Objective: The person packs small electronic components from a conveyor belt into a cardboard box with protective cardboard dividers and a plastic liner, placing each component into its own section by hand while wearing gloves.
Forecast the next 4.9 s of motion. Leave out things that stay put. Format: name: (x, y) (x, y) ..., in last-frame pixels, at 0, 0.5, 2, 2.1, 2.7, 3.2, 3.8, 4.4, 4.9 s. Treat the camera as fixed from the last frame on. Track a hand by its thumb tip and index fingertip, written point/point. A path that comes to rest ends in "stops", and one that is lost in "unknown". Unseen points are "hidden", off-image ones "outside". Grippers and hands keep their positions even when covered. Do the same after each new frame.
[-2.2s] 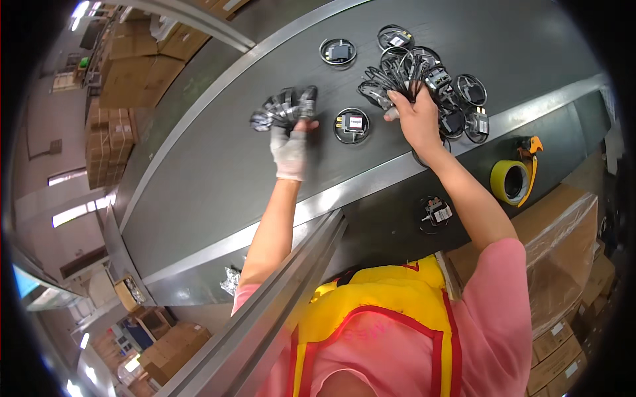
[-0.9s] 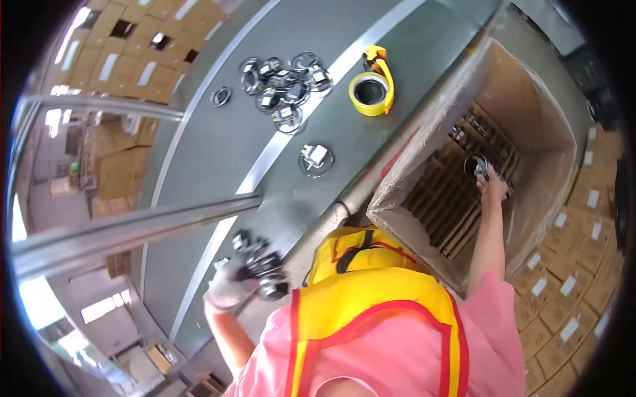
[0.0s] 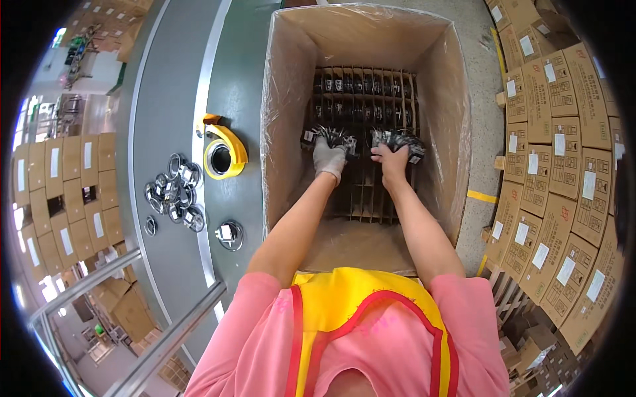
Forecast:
bunch of black coiled components: (399, 143) (389, 140) (383, 140) (384, 141) (372, 139) stops
left hand: (342, 144)/(334, 136) (340, 149)/(340, 139) (326, 141)/(324, 133) (324, 140)/(324, 132) (321, 143)/(318, 141) (329, 154)/(326, 149) (329, 144)/(316, 136) (350, 151)/(346, 140) (347, 148)/(341, 139)
right hand: (380, 142)/(390, 141) (386, 148)/(387, 147) (400, 145)/(412, 129) (398, 144)/(412, 130) (389, 141)/(391, 129) (386, 148)/(390, 131) (384, 143)/(388, 140) (370, 136)/(374, 138) (367, 155)/(375, 143)

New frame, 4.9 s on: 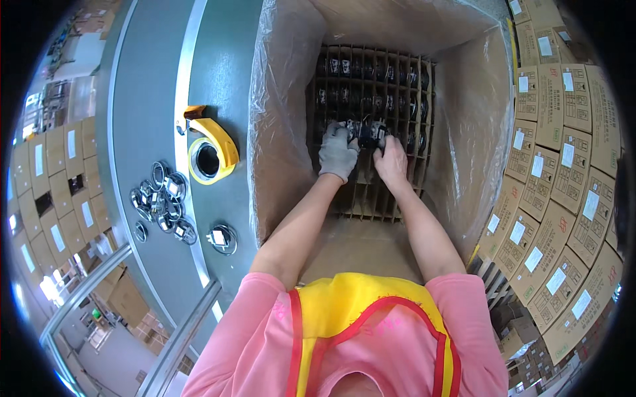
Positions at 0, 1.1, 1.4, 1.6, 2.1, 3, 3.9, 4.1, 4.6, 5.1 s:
bunch of black coiled components: hidden hidden hidden hidden hidden hidden hidden hidden (146, 237) (185, 284)
black coiled component with white label: hidden hidden hidden hidden (143, 197) (143, 197) (143, 197) (143, 197) (150, 206) (146, 170)
black coiled component with white label: hidden hidden hidden hidden (152, 180) (152, 180) (143, 191) (160, 223) (158, 231) (158, 231)
black coiled component with white label: hidden hidden hidden (402, 185) (199, 297) (171, 250) (173, 242) stops
left hand: (353, 142)/(347, 131) (341, 137)/(344, 122) (364, 130)/(362, 126) (398, 233)/(406, 204) (202, 294)/(198, 290) (175, 249)/(176, 247) (178, 252)/(172, 254) (150, 249)/(149, 250) (154, 241)/(151, 241) (191, 287)/(191, 285)
right hand: (375, 150)/(384, 137) (362, 134)/(363, 132) (363, 131)/(362, 124) (364, 92)/(361, 91) (185, 196)/(169, 189) (177, 186)/(170, 186) (146, 179)/(142, 172) (157, 210)/(161, 202) (156, 203)/(147, 196) (151, 178)/(160, 174)

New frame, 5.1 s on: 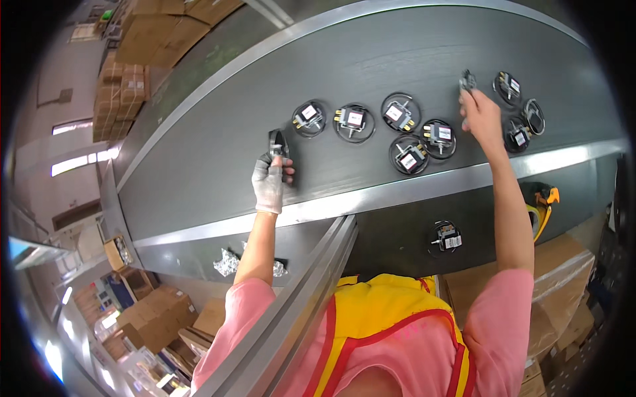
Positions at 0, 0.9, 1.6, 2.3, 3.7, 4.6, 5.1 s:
bunch of black coiled components: (278, 145) (344, 128) (413, 87) (290, 144) (356, 122) (291, 137) (327, 134)
bunch of black coiled components: (468, 82) (426, 130) (530, 100) (405, 131) (475, 128) (454, 92) (409, 121)
left hand: (281, 158)/(283, 158) (337, 152)/(339, 139) (397, 107)/(402, 98) (292, 146)/(295, 151) (357, 143)/(360, 134) (297, 144)/(302, 144) (334, 154)/(338, 138)
right hand: (463, 94)/(462, 103) (424, 152)/(426, 149) (511, 105)/(519, 107) (412, 146)/(416, 141) (454, 145)/(464, 143) (446, 93)/(446, 96) (414, 149)/(415, 135)

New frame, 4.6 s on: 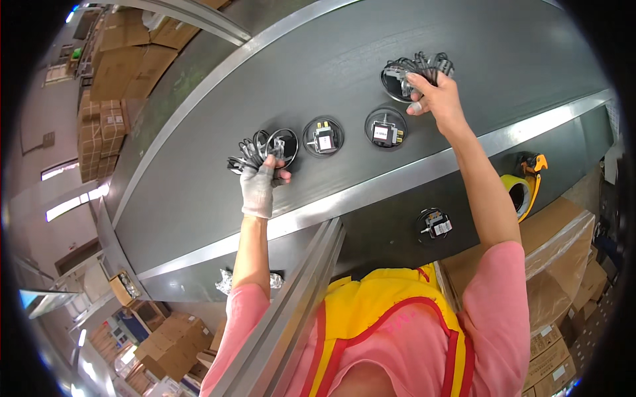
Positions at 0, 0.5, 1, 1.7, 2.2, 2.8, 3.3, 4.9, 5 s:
bunch of black coiled components: (264, 151) (300, 141) (245, 174) (404, 329) (496, 261) (448, 260) (449, 261) (443, 256) (443, 256)
bunch of black coiled components: (417, 75) (379, 114) (496, 171) (522, 276) (460, 300) (458, 297) (453, 294) stops
left hand: (271, 157)/(276, 156) (311, 160)/(311, 143) (227, 174)/(234, 181) (399, 347)/(405, 323) (482, 284)/(486, 271) (449, 272)/(448, 264) (447, 265)/(449, 259) (446, 240)/(438, 231) (445, 241)/(438, 231)
right hand: (410, 79)/(410, 82) (389, 140)/(387, 126) (495, 182)/(494, 176) (526, 272)/(523, 273) (460, 294)/(459, 295) (457, 290)/(457, 287) (453, 298)/(453, 297) (457, 301)/(460, 304) (457, 301)/(460, 303)

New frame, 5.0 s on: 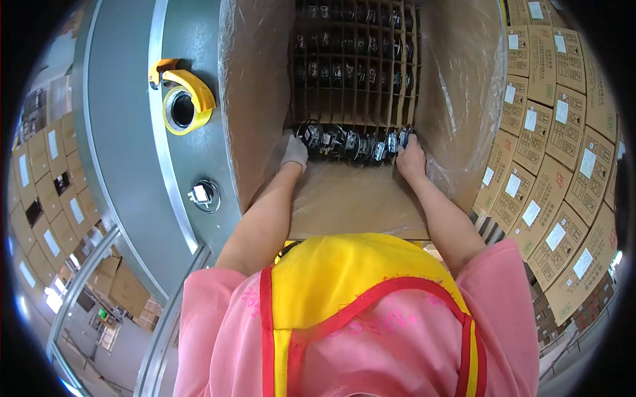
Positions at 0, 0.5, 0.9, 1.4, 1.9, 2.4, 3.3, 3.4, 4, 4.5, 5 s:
bunch of black coiled components: (384, 145) (381, 146) (381, 148) (369, 148) (367, 146) (375, 150) (368, 148) (366, 149) (365, 145) (363, 144) (353, 140)
left hand: (301, 135)/(294, 135) (322, 138)/(313, 130) (328, 136)/(322, 130) (322, 147)/(315, 145) (331, 149)/(319, 131) (341, 147)/(327, 138) (344, 146)/(336, 141) (346, 150)/(337, 145) (346, 147)/(341, 145) (347, 153)/(343, 149) (382, 131)/(375, 124)
right hand: (402, 144)/(410, 140) (398, 142)/(406, 140) (394, 149)/(402, 152) (376, 159)/(382, 147) (371, 154)/(375, 151) (392, 151)/(401, 156) (375, 147)/(380, 153) (364, 142)/(370, 153) (358, 146)/(368, 147) (363, 151)/(370, 136) (349, 141)/(348, 140)

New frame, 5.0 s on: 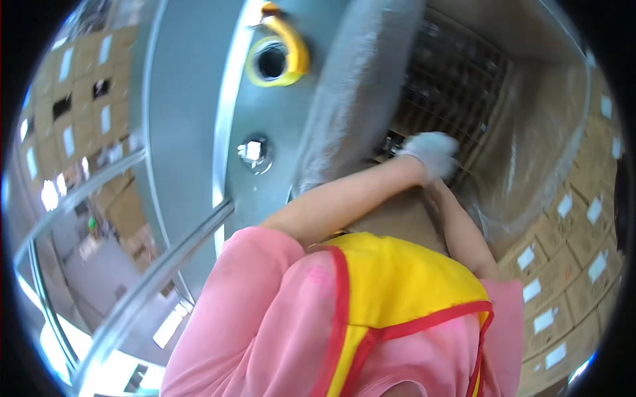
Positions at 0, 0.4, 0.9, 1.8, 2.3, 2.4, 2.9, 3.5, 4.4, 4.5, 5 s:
black coiled component with barcode label: (255, 153) (255, 153) (271, 146) (237, 185) (250, 181) (250, 182) (247, 184) (248, 188) (252, 204) (252, 203) (251, 211)
left hand: (448, 164)/(443, 155) (261, 136)/(236, 128) (278, 148)/(252, 148) (246, 189)/(235, 170) (263, 183)/(233, 170) (264, 184)/(227, 171) (266, 191)/(241, 163) (256, 190)/(247, 166) (246, 208)/(252, 178) (247, 208)/(254, 178) (238, 212)/(251, 191)
right hand: (407, 158)/(405, 156) (396, 154)/(393, 150) (440, 75)/(433, 67) (270, 176)/(253, 160) (272, 166)/(274, 161) (271, 168)/(276, 165) (265, 176)/(271, 176) (268, 171)/(255, 161) (264, 189)/(259, 187) (264, 190)/(259, 188) (264, 200)/(260, 199)

